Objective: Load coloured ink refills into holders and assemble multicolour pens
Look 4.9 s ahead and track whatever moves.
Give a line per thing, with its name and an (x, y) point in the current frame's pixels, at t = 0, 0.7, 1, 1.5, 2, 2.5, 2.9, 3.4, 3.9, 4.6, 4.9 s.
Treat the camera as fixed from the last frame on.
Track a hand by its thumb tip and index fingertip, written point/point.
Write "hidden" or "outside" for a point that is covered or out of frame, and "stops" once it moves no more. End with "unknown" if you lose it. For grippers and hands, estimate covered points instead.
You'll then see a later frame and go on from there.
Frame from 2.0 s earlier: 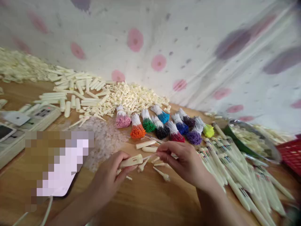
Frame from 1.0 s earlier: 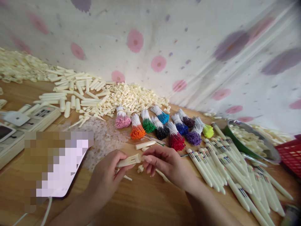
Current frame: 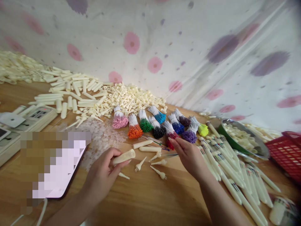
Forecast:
cream slotted pen holder: (124, 158) (123, 168) (123, 166) (118, 162) (119, 163) (124, 159) (131, 162) (134, 166) (135, 167) (117, 159) (124, 157)
teal tweezers: (168, 156) (167, 156) (183, 154) (149, 170) (144, 172) (148, 165) (155, 164) (152, 165) (151, 166) (177, 158) (176, 156)
pink ink refill: (133, 164) (126, 171) (127, 170) hidden hidden hidden hidden hidden hidden hidden hidden
cream pen plunger: (159, 173) (158, 176) (154, 181) (143, 183) (138, 180) (136, 176) stops
cream pen plunger: (160, 163) (160, 170) (151, 185) stops
left hand: (126, 160)/(122, 160) (123, 167)/(121, 164) (122, 166)/(121, 163) (114, 158)/(113, 160) (114, 157)/(113, 162) (116, 158)/(121, 157) (127, 164)/(131, 155) (128, 167)/(133, 158) (129, 168)/(135, 158) (121, 161)/(119, 156) (126, 160)/(125, 158)
right hand: (172, 141)/(180, 153) (173, 156)/(170, 157) (182, 153)/(177, 148) (144, 171)/(146, 174) (138, 175)/(141, 178) (143, 167)/(145, 172) (151, 165)/(154, 168) (155, 167)/(155, 169) (155, 168)/(153, 172) (177, 158)/(180, 160) (170, 155)/(173, 156)

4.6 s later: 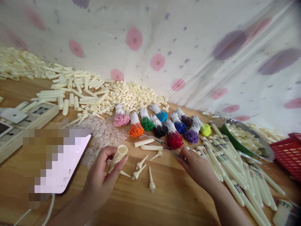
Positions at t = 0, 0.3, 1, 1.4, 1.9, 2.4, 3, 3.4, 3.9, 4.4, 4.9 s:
cream slotted pen holder: (118, 157) (125, 155) (139, 152) (138, 151) (136, 152) (134, 153) (125, 152) (128, 148) (115, 142) (123, 150) (125, 151)
teal tweezers: (179, 157) (178, 155) (186, 165) stops
cream pen plunger: (124, 174) (124, 174) (124, 174) (124, 174) (124, 174) (124, 174) (118, 181) (118, 192) (120, 182) (140, 175) (140, 175)
cream pen plunger: (141, 163) (141, 163) (141, 163) (141, 163) (141, 163) (141, 163) (141, 163) (141, 163) (141, 163) (141, 163) (133, 153)
right hand: (179, 157)/(182, 160) (171, 154)/(174, 155) (134, 160)/(135, 151) (131, 160)/(133, 150) (130, 162)/(132, 153) (128, 163)/(132, 155) (120, 162)/(123, 153) (127, 157)/(126, 150) (123, 180)/(122, 177) (140, 125)/(142, 128) (139, 129)/(142, 136)

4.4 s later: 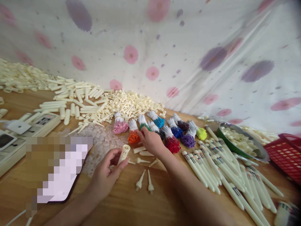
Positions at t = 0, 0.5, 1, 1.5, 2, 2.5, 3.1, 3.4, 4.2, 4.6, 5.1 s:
cream slotted pen holder: (123, 156) (125, 158) (125, 157) (130, 162) (129, 161) (125, 161) (125, 161) (126, 161) (127, 162) (126, 163) (126, 167)
teal tweezers: (181, 168) (181, 168) (181, 168) (181, 168) (181, 168) (181, 168) (181, 168) (181, 168) (177, 163) (176, 162) (160, 169)
orange ink refill: hidden (139, 140) (153, 154) (146, 162) (139, 160) (137, 157) (136, 159) (137, 159) (134, 161) (132, 163) (130, 171)
cream pen plunger: (131, 162) (133, 159) (131, 152) stops
left hand: (125, 159)/(123, 153) (127, 161)/(126, 155) (123, 161)/(125, 154) (126, 166)/(131, 158) (126, 165)/(131, 157) (126, 164)/(129, 156) (128, 165)/(131, 157) (128, 165)/(131, 157) (126, 165)/(129, 158) (125, 166)/(126, 159) (124, 167)/(128, 163)
right hand: (139, 132)/(140, 135) (138, 136)/(141, 142) (166, 155)/(173, 161) (156, 161)/(163, 165) (141, 158)/(144, 162) (141, 152)/(142, 159) (137, 155)/(135, 163) (139, 159)/(134, 163) (160, 146)/(158, 151) (178, 163)/(182, 162) (166, 171)/(159, 164)

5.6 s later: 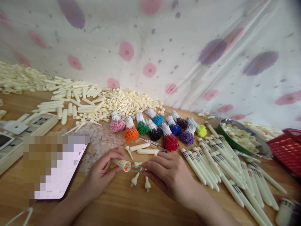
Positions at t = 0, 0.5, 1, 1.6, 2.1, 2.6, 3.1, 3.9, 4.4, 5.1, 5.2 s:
cream slotted pen holder: (122, 164) (122, 165) (124, 165) (128, 168) (127, 169) (114, 154) (118, 155) (120, 156) stops
teal tweezers: (140, 170) (139, 168) (140, 168) (143, 168) (144, 168) (157, 171) (165, 171) stops
orange ink refill: (127, 168) (127, 169) (130, 166) hidden hidden (117, 150) hidden hidden hidden hidden hidden
cream pen plunger: (147, 183) (147, 183) (147, 183) (147, 183) (147, 183) (151, 181) (160, 182) stops
left hand: (119, 165)/(123, 161) (120, 165)/(123, 161) (122, 166)/(126, 160) (123, 172)/(133, 162) (125, 172)/(131, 163) (117, 158)/(115, 152) (120, 160)/(118, 154) (120, 161)/(119, 155) stops
right hand: (144, 173)/(142, 169) (145, 170)/(141, 168) (148, 167)/(143, 170) (152, 169)/(148, 173) (152, 171)/(147, 166) (158, 170)/(158, 170) (147, 136)/(153, 136) (144, 125)/(146, 125) (146, 128)/(147, 126) (146, 123)/(146, 126) unknown

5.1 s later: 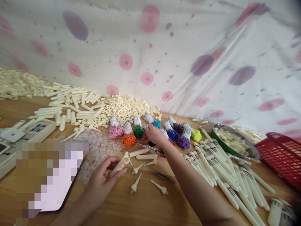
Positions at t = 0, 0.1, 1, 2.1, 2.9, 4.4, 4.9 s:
cream slotted pen holder: (121, 164) (121, 165) (124, 164) (126, 166) (128, 168) (129, 171) (130, 171)
green ink refill: (143, 132) (144, 133) (150, 158) (146, 162) (145, 163) (148, 163) (150, 164)
left hand: (122, 169)/(121, 162) (122, 168)/(121, 162) (120, 168)/(125, 160) (121, 170)/(127, 161) (123, 172)/(128, 163) (125, 176)/(131, 166) (124, 176)/(132, 166)

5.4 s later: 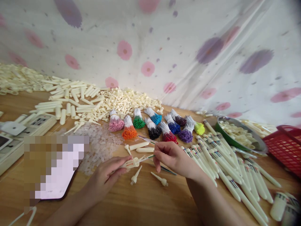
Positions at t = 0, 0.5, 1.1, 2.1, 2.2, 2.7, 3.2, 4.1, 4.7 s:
cream slotted pen holder: (130, 163) (130, 163) (129, 165) (124, 172) (123, 171) (125, 177) (124, 178) (124, 179) (128, 171)
teal tweezers: (167, 170) (167, 170) hidden (158, 160) (150, 164) (142, 169) (141, 169) (142, 172) (142, 168)
green ink refill: (147, 158) (146, 158) (137, 164) (127, 170) (126, 170) (129, 173) (129, 174) (129, 175) (127, 171)
left hand: (124, 168)/(132, 158) (125, 169)/(132, 159) (125, 169)/(132, 159) (121, 173)/(130, 174) (119, 172)/(128, 174) (122, 171)/(126, 186) (122, 170)/(128, 185) (123, 172)/(127, 189) (124, 173)/(132, 168)
right hand: (153, 156)/(160, 165) (151, 154)/(157, 164) (144, 160)/(146, 170) (162, 161)/(156, 153) (154, 164)/(149, 157) (151, 167)/(144, 164) (154, 170)/(146, 165) (154, 172)/(146, 168) (152, 167)/(147, 170)

